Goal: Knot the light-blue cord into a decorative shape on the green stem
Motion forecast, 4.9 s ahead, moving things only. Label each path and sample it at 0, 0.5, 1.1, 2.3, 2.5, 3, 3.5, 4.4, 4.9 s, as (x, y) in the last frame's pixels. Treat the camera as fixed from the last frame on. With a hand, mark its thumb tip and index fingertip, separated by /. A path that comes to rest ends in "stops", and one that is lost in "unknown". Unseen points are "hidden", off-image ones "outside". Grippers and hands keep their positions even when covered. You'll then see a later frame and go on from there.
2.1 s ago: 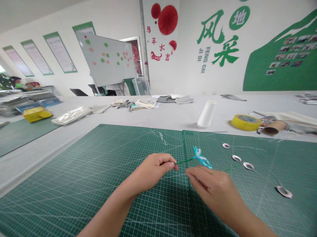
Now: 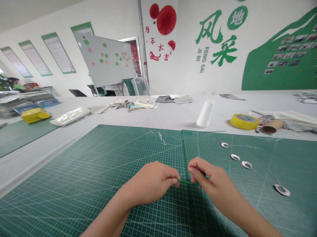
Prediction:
light-blue cord ornament on green stem: (194, 184) (196, 182) (197, 182) (182, 155) (182, 153) (184, 151) (195, 160) (200, 194) (185, 157)
left hand: (174, 179)/(179, 190) (182, 179)/(187, 184) (180, 178)/(184, 186) (166, 159)/(169, 165) (166, 158)/(169, 165) (169, 158)/(171, 165) (176, 165)/(177, 173) (178, 185)/(183, 194) (169, 160)/(171, 169)
right hand: (190, 168)/(193, 179) (190, 166)/(193, 176) (190, 166)/(192, 176) (189, 175)/(184, 180) (188, 176)/(185, 183) (186, 176)/(188, 187) (185, 171)/(186, 180) (190, 169)/(191, 179) (188, 177)/(187, 183)

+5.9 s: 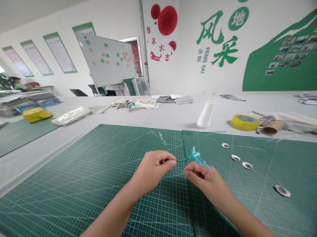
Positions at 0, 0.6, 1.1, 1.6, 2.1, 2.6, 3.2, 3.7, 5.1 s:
light-blue cord ornament on green stem: (194, 157) (211, 196) (198, 186) (187, 156) (191, 153) (210, 182) (209, 195) (193, 177) (212, 190)
left hand: (176, 161)/(178, 168) (186, 188)/(189, 194) (178, 179)/(182, 187) (170, 159)/(173, 166) (173, 158)/(176, 163) (185, 177)/(189, 185) (184, 186)/(188, 194) (177, 172)/(180, 181) (186, 183)/(189, 189)
right hand: (184, 171)/(187, 180) (188, 167)/(188, 172) (192, 168)/(192, 176) (187, 177)/(186, 184) (185, 171)/(187, 180) (186, 168)/(188, 175) (191, 166)/(192, 173) (192, 169)/(191, 176) (187, 169)/(189, 176)

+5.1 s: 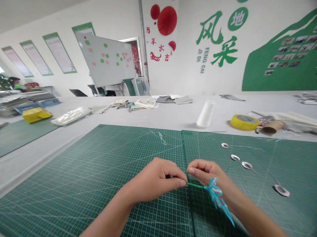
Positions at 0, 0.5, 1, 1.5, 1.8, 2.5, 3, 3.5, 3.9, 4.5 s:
light-blue cord ornament on green stem: (212, 190) (202, 191) (187, 159) (189, 153) (196, 160) (206, 197) (187, 161) (187, 156) (192, 154) (213, 208)
left hand: (186, 182)/(188, 189) (180, 183)/(184, 191) (171, 162)/(172, 170) (172, 159)/(175, 165) (177, 164)/(179, 172) (183, 187)/(187, 195) (171, 164)/(172, 174) (171, 160)/(173, 169) (175, 161)/(176, 168) (186, 196)/(190, 203)
right hand: (187, 169)/(189, 176) (190, 170)/(193, 178) (186, 174)/(185, 181) (183, 170)/(184, 180) (183, 170)/(185, 178) (188, 169)/(191, 177) (189, 172)/(186, 177) (187, 174)/(182, 178) (185, 171)/(183, 178) (188, 176)/(190, 184)

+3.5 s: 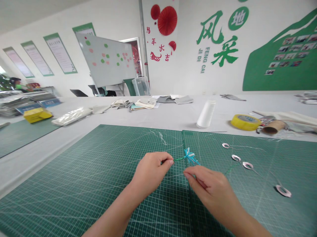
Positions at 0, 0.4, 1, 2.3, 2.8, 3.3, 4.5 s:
light-blue cord ornament on green stem: (188, 156) (192, 155) (214, 209) (191, 158) (193, 158) (193, 163) (196, 163)
left hand: (172, 160)/(173, 169) (175, 161)/(176, 168) (187, 196)/(190, 203) (174, 163)/(176, 170) (178, 165)/(181, 171) (181, 166)/(179, 178) (181, 169)/(179, 173)
right hand: (188, 175)/(183, 179) (185, 171)/(184, 178) (188, 176)/(191, 185) (189, 175)/(183, 178) (190, 174)/(183, 177) (188, 177)/(182, 184) (186, 175)/(180, 179)

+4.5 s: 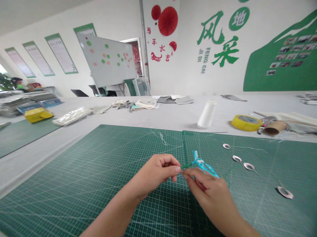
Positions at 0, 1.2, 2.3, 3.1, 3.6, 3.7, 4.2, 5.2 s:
light-blue cord ornament on green stem: (197, 164) (190, 185) (202, 172) (198, 195) (187, 159) (188, 157) (200, 169) (187, 169)
left hand: (181, 169)/(180, 173) (176, 182)/(176, 191) (183, 175)/(184, 182) (176, 189)/(179, 196) (174, 165)/(173, 172) (174, 164)/(173, 170) (182, 174)/(182, 179) (173, 175)/(174, 181)
right hand: (186, 176)/(181, 180) (189, 176)/(187, 183) (186, 172)/(187, 180) (188, 175)/(190, 184) (188, 180)/(184, 185) (188, 178)/(185, 184) (187, 170)/(190, 178) (188, 177)/(187, 184)

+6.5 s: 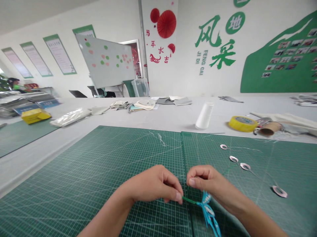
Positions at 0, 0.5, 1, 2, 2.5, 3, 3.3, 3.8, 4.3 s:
light-blue cord ornament on green stem: (204, 206) (184, 172) (185, 161) (184, 155) (191, 159) (203, 197) (198, 200) (184, 164) (183, 153)
left hand: (181, 199)/(184, 206) (171, 177)/(171, 185) (172, 167)/(172, 174) (172, 164)/(176, 165) (176, 167)/(180, 169) (182, 193)/(190, 198) (176, 195)/(185, 200) (171, 169)/(174, 176) (171, 161)/(174, 163)
right hand: (186, 181)/(190, 188) (185, 177)/(185, 185) (186, 176)/(183, 182) (186, 174)/(182, 179) (185, 171)/(184, 179) (185, 174)/(187, 182) (185, 177)/(191, 186) (185, 176)/(184, 183) (186, 174)/(184, 183)

